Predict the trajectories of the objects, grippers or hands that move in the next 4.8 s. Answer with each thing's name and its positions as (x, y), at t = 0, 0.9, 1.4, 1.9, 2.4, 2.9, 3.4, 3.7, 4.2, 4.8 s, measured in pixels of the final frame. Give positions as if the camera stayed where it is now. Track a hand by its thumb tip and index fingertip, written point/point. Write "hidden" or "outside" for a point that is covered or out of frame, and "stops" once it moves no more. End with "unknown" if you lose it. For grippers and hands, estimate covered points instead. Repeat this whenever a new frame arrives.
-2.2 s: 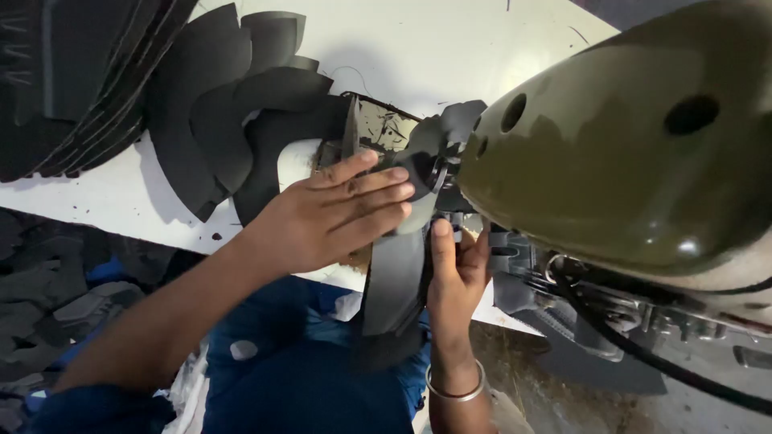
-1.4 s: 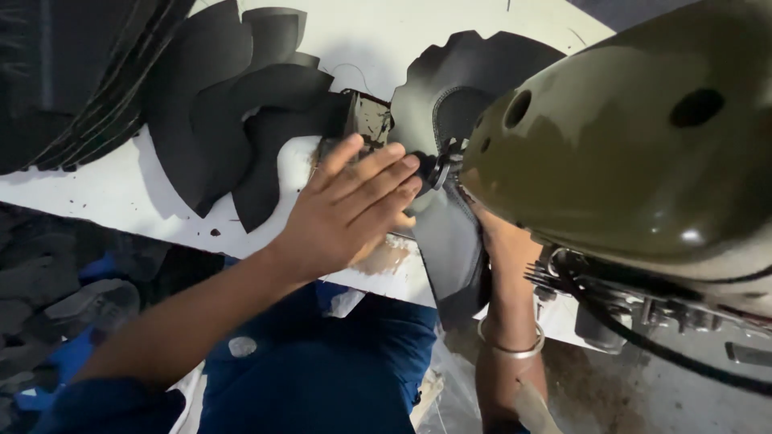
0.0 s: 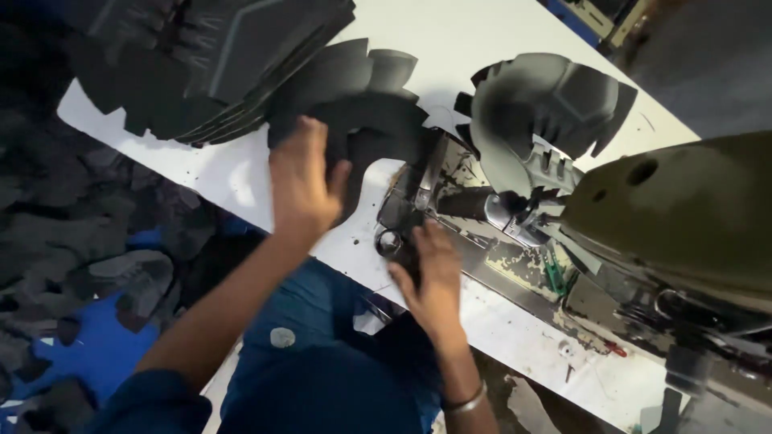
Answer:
metal scissors: (416, 205) (414, 224) (409, 311) (403, 314) (394, 322) (382, 329) (363, 318) (379, 240) (371, 190) (371, 190)
curved black strip: (338, 78) (322, 79) (326, 316) (346, 325) (334, 322) (315, 325) (298, 315) (310, 277) (345, 271) (396, 286)
black embossed shoe upper: (193, 42) (193, 42) (193, 42) (193, 42) (193, 42) (193, 42) (193, 42) (193, 42) (193, 42) outside
left hand: (345, 166)/(314, 123) (337, 80)/(336, 52) (367, 252)/(385, 237) (378, 260)/(391, 240) (369, 258)/(385, 240) (360, 256)/(378, 241) (346, 246)/(362, 236) (329, 199)/(351, 190) (349, 230)/(359, 211) outside
right hand: (394, 261)/(422, 229) (409, 252)/(425, 251) (434, 382)/(401, 328) (425, 388)/(390, 319) (414, 382)/(386, 335) (410, 379)/(386, 348) (398, 366)/(382, 343) (394, 263)/(398, 258) (334, 276)/(343, 254) (396, 293)/(394, 275)

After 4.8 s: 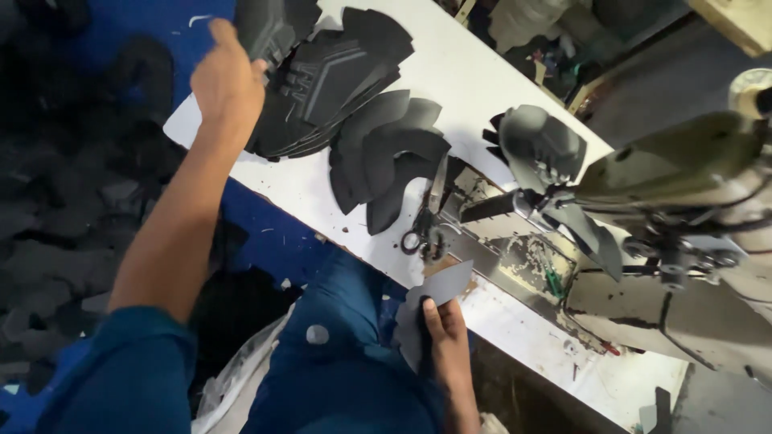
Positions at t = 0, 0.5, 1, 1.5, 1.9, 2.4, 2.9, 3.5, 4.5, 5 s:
curved black strip: (422, 304) (498, 341) (426, 336) (376, 328) (376, 332) (377, 340) (380, 341) (394, 402) (452, 313) (444, 267)
black embossed shoe upper: (283, 42) (474, 318) (430, 283) (425, 278) (428, 279) (434, 284) (438, 287) (497, 344) (598, 288) (593, 246)
left hand: (263, 68)/(226, 37) (418, 312)/(429, 270) (380, 299)/(358, 307) (362, 291)/(375, 297) (375, 300)/(379, 297) (377, 298)/(383, 302) (380, 303)/(385, 305) (413, 366)/(416, 350) (514, 282)/(534, 265) (525, 239)/(541, 232)
right hand: (429, 302)/(424, 290) (514, 367)/(504, 354) (427, 355)/(448, 323) (379, 335)/(395, 298) (379, 334)/(397, 298) (391, 371)/(411, 327) (406, 372)/(409, 355) (449, 384)/(460, 333) (533, 311)/(540, 300) (525, 284)/(520, 282)

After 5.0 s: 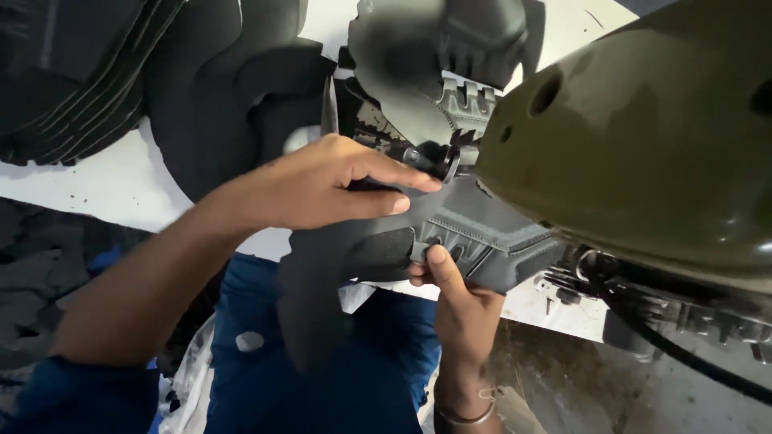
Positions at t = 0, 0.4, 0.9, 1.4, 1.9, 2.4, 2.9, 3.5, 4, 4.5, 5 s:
black shoe upper with toe strip: (446, 60) (446, 60) (446, 60) (446, 60) (446, 60) (267, 33) hidden hidden hidden hidden hidden
metal scissors: (329, 115) (329, 115) (329, 115) (329, 115) (335, 208) (355, 228) (345, 212) (387, 120) stops
curved black strip: (316, 259) (320, 245) (392, 243) (425, 217) (429, 212) (429, 212) (429, 212) (444, 204) (434, 194) (440, 200) (448, 199)
black embossed shoe upper: (476, 235) (472, 222) (488, 121) (497, 60) (470, 53) (470, 53) (470, 53) (516, 41) (513, 31) (520, 38) (538, 53)
left hand: (404, 209)/(436, 184) (407, 186)/(431, 165) (418, 194)/(426, 156) (430, 195)/(429, 141) (297, 95)/(358, 126) (254, 99)/(233, 64) (329, 176)/(277, 77) (423, 234)/(435, 203) (416, 236)/(432, 209) (434, 223)/(446, 192) (446, 237)/(449, 188)
right hand: (440, 251)/(436, 246) (445, 225)/(450, 217) (483, 190)/(491, 172) (582, 257)/(616, 254) (319, 214)/(345, 204) (320, 279)/(342, 229) (353, 228)/(356, 230) (493, 192)/(522, 160) (491, 184)/(518, 153) (486, 234)/(508, 211) (499, 199)/(528, 167)

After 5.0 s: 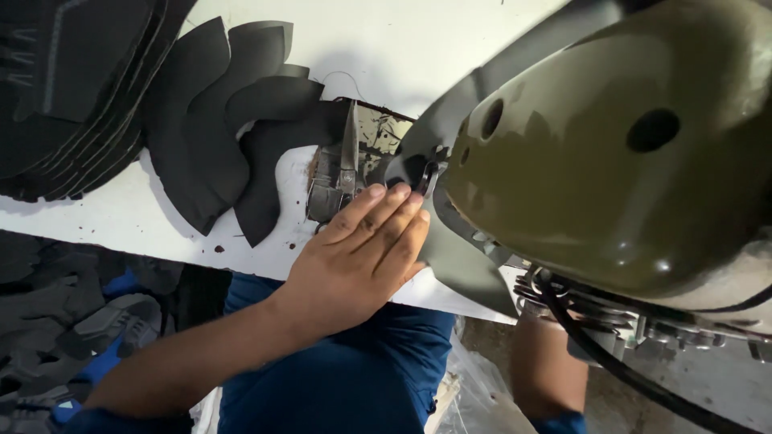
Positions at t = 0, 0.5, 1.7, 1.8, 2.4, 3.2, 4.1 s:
metal scissors: (347, 171) (347, 171) (347, 171) (347, 171) (347, 171) (347, 171) (282, 217)
curved black strip: (432, 217) (428, 215) (403, 178) (402, 165) (387, 119) (378, 102) (337, 109)
black embossed shoe upper: (495, 84) (453, 187) (401, 284) (401, 280) (432, 153) (454, 85) (427, 67)
left hand: (423, 262)/(422, 214) (405, 256)/(417, 223) (363, 226)/(393, 210) (360, 223)/(391, 202) (370, 209)/(389, 181) (413, 133)/(411, 138) (187, 52)/(172, 8)
right hand: (492, 209)/(520, 176) (461, 205)/(482, 179) (440, 243)/(461, 209) (439, 237)/(455, 207) (454, 206)/(458, 182) (451, 233)/(443, 205) (318, 234)/(350, 219)

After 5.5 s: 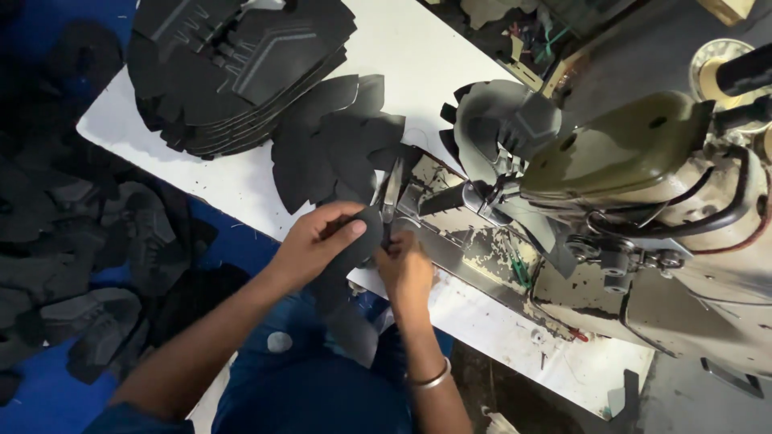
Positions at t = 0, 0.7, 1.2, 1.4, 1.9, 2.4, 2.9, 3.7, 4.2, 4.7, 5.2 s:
metal scissors: (388, 211) (391, 278) (386, 280) (386, 277) (406, 257) (403, 277) (419, 280) (420, 291) (421, 292) (423, 298) (416, 297)
curved black strip: (332, 283) (318, 290) (317, 290) (317, 284) (329, 233) (360, 196) stops
curved black strip: (308, 127) (308, 127) (308, 127) (308, 127) (308, 127) (329, 123) (336, 259) (399, 318) (400, 319) (380, 324) (370, 321)
left hand: (361, 228)/(370, 217) (361, 232)/(366, 224) (363, 228)/(370, 222) (363, 226)/(371, 221) (379, 186)/(382, 174) (343, 101)/(343, 73) (351, 200)/(352, 187) (398, 257)/(398, 244) (397, 259)/(398, 244) (391, 255)/(402, 236) (389, 260)/(398, 255)
right hand: (377, 246)/(393, 239) (412, 329)/(383, 316) (397, 322)/(377, 317) (392, 325)/(378, 316) (400, 305)/(391, 302) (400, 314)/(391, 316) (414, 318)/(406, 323) (399, 358)/(393, 341) (400, 363)/(396, 357) (409, 346)/(408, 325) (396, 351)/(391, 321)

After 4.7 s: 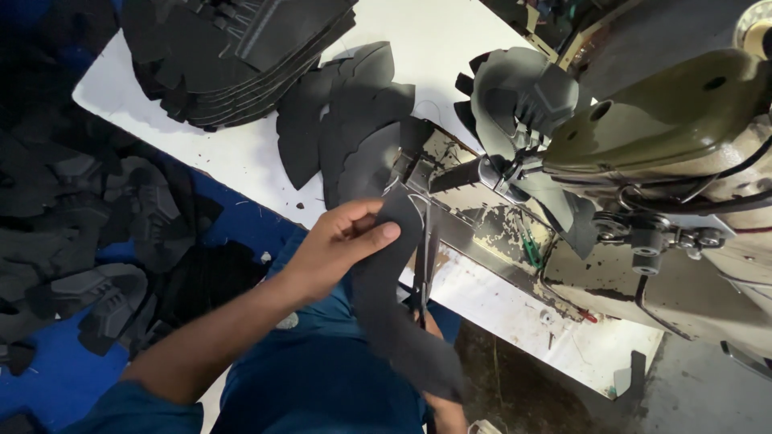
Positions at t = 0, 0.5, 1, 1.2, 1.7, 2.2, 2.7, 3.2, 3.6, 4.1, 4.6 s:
metal scissors: (423, 280) (417, 278) (413, 286) (410, 287) (407, 291) (418, 223) (407, 198) stops
curved black strip: (364, 166) (364, 166) (364, 166) (364, 166) (364, 166) (364, 166) (365, 180) (383, 231) (405, 275) (428, 330) (453, 306)
curved black strip: (380, 301) (370, 299) (346, 301) (338, 299) (322, 292) (311, 140) (313, 110) stops
black embossed shoe upper: (223, 17) (223, 17) (223, 17) (223, 17) (223, 17) (223, 17) (223, 17) (223, 17) (227, 5) (359, 130) (402, 268)
left hand: (391, 232)/(402, 213) (389, 237)/(399, 232) (383, 232)/(393, 230) (377, 230)/(392, 219) (375, 229)/(392, 217) (345, 92)/(344, 71) (371, 180)/(359, 141) (336, 143)/(333, 126) (204, 13)/outside (286, 111)/(250, 36) (355, 266)/(350, 256)
right hand: (409, 328)/(408, 306) (396, 331)/(392, 301) (396, 339)/(395, 333) (395, 341)/(395, 339) (391, 337)/(391, 340) (411, 253)/(425, 259) (392, 223)/(413, 218) (372, 256)/(386, 235) (404, 290)/(410, 271) (437, 310)/(423, 281) (456, 316)/(453, 317)

